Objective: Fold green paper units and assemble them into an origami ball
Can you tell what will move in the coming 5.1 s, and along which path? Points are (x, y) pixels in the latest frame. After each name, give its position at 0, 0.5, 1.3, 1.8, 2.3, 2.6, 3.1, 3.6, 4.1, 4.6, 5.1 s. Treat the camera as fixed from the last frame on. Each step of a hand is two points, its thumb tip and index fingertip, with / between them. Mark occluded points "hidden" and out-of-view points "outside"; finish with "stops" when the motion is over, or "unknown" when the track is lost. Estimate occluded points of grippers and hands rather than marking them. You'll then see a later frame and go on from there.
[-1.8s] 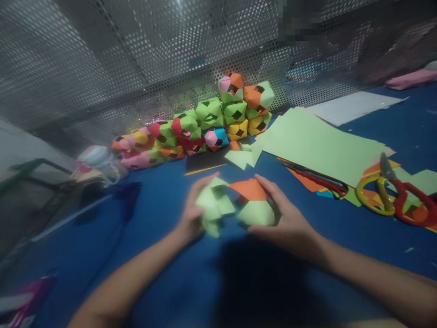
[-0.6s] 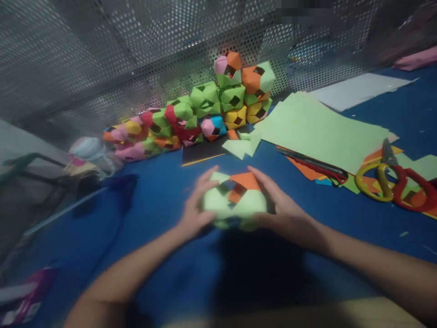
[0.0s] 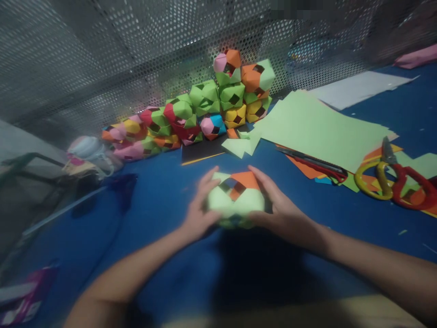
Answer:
pale green and orange origami ball: (236, 199) (237, 199) (237, 205) (235, 206) (234, 208) (236, 213) (239, 206) (234, 193) (229, 192) (233, 193) (233, 196)
left hand: (219, 217)/(221, 182) (218, 211)/(220, 178) (221, 217)/(222, 180) (220, 212)/(223, 180) (224, 214)/(222, 182) (226, 212)/(226, 185) (222, 195)/(226, 176) (217, 188)/(218, 169) (206, 174)/(224, 174) (210, 182)/(213, 167) (225, 207)/(208, 169)
right hand: (241, 213)/(247, 168) (243, 210)/(248, 167) (239, 215)/(245, 170) (239, 216)/(243, 173) (240, 215)/(239, 176) (240, 217)/(235, 185) (247, 182)/(239, 184) (252, 171)/(234, 177) (246, 224)/(242, 173) (243, 220)/(244, 163) (245, 226)/(248, 170)

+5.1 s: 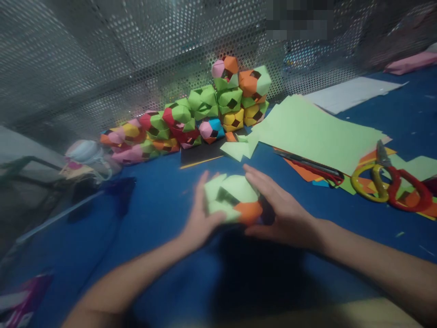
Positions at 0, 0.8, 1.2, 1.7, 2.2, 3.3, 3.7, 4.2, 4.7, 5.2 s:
left hand: (224, 211)/(207, 172) (227, 232)/(215, 185) (228, 235)/(217, 187) (227, 240)/(217, 190) (227, 237)/(220, 190) (229, 228)/(226, 184) (229, 222)/(228, 182) (229, 218)/(229, 181) (231, 218)/(228, 181) (221, 214)/(223, 179)
right hand: (244, 230)/(246, 173) (246, 231)/(249, 178) (246, 228)/(245, 181) (249, 227)/(245, 182) (250, 223)/(237, 187) (250, 225)/(236, 180) (251, 223)/(236, 180) (253, 222)/(237, 179) (250, 223)/(236, 178) (241, 225)/(235, 178)

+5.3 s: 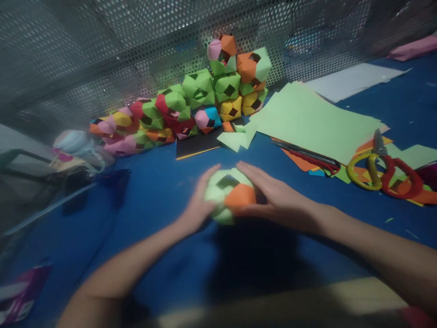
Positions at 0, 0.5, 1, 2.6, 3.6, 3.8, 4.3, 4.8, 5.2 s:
pale green and orange origami ball: (229, 195) (232, 198) (227, 197) (229, 184) stops
left hand: (213, 204)/(218, 169) (210, 188)/(220, 169) (202, 170)/(219, 169) (219, 192)/(209, 161) (221, 191)/(209, 164) stops
right hand: (236, 211)/(232, 167) (236, 207)/(235, 167) (248, 224)/(230, 170) (243, 196)/(239, 158) (241, 195)/(239, 160) (240, 195)/(240, 159) (240, 194)/(240, 157) (243, 186)/(239, 159) (241, 189)/(240, 158)

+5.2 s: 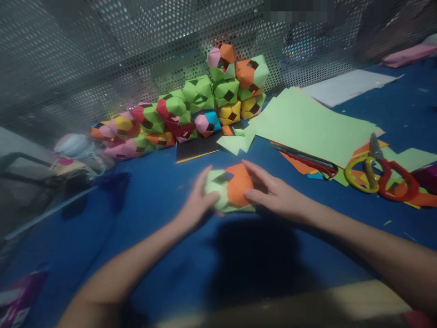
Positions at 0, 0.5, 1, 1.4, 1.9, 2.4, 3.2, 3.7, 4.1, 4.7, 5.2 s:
left hand: (222, 193)/(212, 166) (219, 197)/(211, 165) (220, 194)/(211, 165) (219, 189)/(213, 166) (221, 192)/(213, 168) (219, 191)/(213, 168) (220, 190)/(213, 169) (218, 185)/(214, 169) (205, 181)/(211, 168) (221, 197)/(214, 169) (214, 189)/(211, 169)
right hand: (241, 192)/(240, 161) (241, 196)/(241, 161) (241, 194)/(240, 162) (240, 190)/(241, 163) (246, 184)/(241, 162) (247, 183)/(241, 162) (240, 194)/(241, 163) (242, 212)/(236, 165) (236, 208)/(235, 168) (236, 200)/(235, 170) (235, 218)/(235, 164)

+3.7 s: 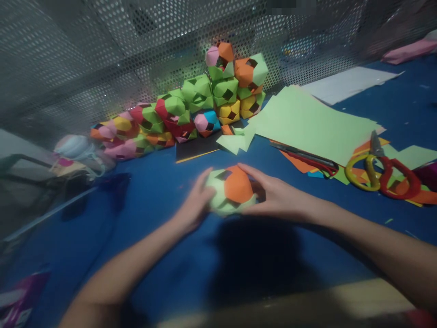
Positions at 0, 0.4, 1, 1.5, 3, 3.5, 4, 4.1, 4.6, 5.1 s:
left hand: (218, 185)/(214, 169) (205, 180)/(211, 167) (221, 196)/(213, 168) (214, 188)/(210, 169) (222, 213)/(214, 174) (228, 224)/(211, 172) (232, 222)/(207, 171) (231, 222)/(207, 173) (234, 231)/(209, 175) (222, 207)/(211, 169)
right hand: (242, 212)/(236, 164) (236, 208)/(234, 167) (236, 200)/(235, 169) (234, 218)/(234, 164) (233, 220)/(235, 165) (230, 216)/(238, 167) (238, 220)/(234, 163) (237, 221)/(233, 165) (237, 228)/(235, 169) (237, 212)/(234, 164)

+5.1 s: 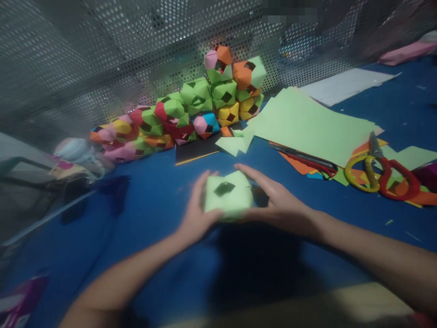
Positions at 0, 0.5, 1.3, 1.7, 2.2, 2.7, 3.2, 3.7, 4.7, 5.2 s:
pale green and orange origami ball: (228, 196) (229, 198) (229, 198) (227, 198) (226, 196) (223, 193) (228, 193) (228, 189) (224, 188) (209, 175)
left hand: (222, 210)/(210, 171) (213, 200)/(215, 174) (208, 194)/(214, 173) (212, 193)/(214, 172) (206, 186)/(218, 176) (207, 188)/(208, 173) (226, 215)/(208, 169) (229, 210)/(207, 170) (208, 185)/(208, 167) (188, 167)/(192, 155)
right hand: (237, 214)/(234, 166) (238, 204)/(233, 171) (236, 207)/(232, 170) (241, 191)/(236, 168) (234, 226)/(233, 168) unknown

